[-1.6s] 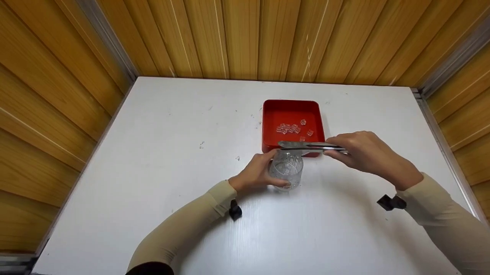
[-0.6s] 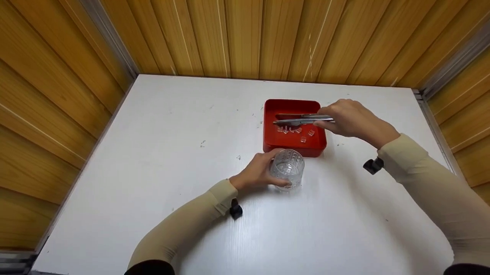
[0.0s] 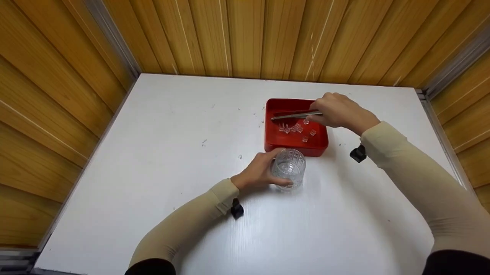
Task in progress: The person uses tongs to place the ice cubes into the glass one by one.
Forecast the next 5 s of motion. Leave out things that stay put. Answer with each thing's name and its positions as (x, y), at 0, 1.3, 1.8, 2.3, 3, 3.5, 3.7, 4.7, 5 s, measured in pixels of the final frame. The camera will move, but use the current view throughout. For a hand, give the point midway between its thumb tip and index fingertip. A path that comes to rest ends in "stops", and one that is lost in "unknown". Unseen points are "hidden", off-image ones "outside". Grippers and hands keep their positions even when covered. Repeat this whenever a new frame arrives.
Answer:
metal tongs: (301, 116) (301, 119) (300, 118) (298, 117) (300, 115) (307, 115) (310, 118) (316, 147) (315, 150)
right hand: (314, 122) (312, 124) (310, 123) (308, 123) (311, 122) (323, 124) (328, 128) (334, 156) (333, 159)

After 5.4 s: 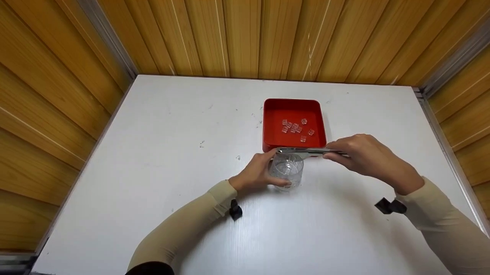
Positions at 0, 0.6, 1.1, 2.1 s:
metal tongs: (312, 152) (313, 150) (313, 150) (309, 132)
right hand: (329, 159) (330, 160) (329, 158) (326, 141)

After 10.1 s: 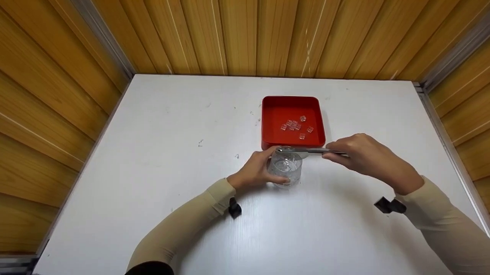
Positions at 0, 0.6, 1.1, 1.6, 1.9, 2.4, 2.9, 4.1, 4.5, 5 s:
metal tongs: (312, 151) (310, 152) (310, 150) (312, 148) (314, 144) (315, 130) (309, 122) (302, 116) stops
right hand: (331, 162) (327, 161) (327, 158) (329, 157) (332, 153) (333, 140) (326, 130) (316, 124) stops

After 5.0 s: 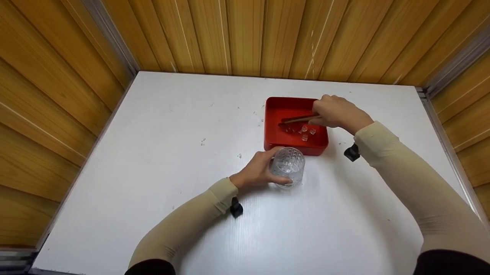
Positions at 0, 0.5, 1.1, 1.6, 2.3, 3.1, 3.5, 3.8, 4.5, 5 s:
metal tongs: (305, 119) (305, 119) (305, 118) (305, 118) (311, 118) (318, 132) (317, 145) (315, 151) stops
right hand: (317, 127) (317, 126) (318, 125) (317, 125) (328, 128) (336, 143) (335, 156) (335, 163) stops

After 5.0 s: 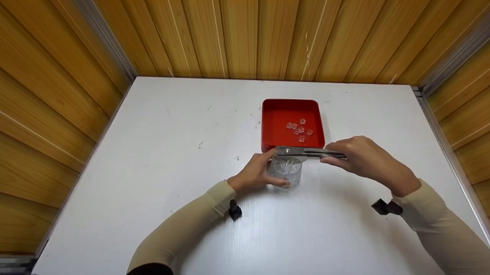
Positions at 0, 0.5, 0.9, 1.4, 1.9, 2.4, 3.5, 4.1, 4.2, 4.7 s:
metal tongs: (310, 153) (310, 151) (313, 144) (313, 133) (315, 127) (318, 126) (318, 130) stops
right hand: (329, 164) (328, 162) (328, 155) (330, 143) (333, 137) stops

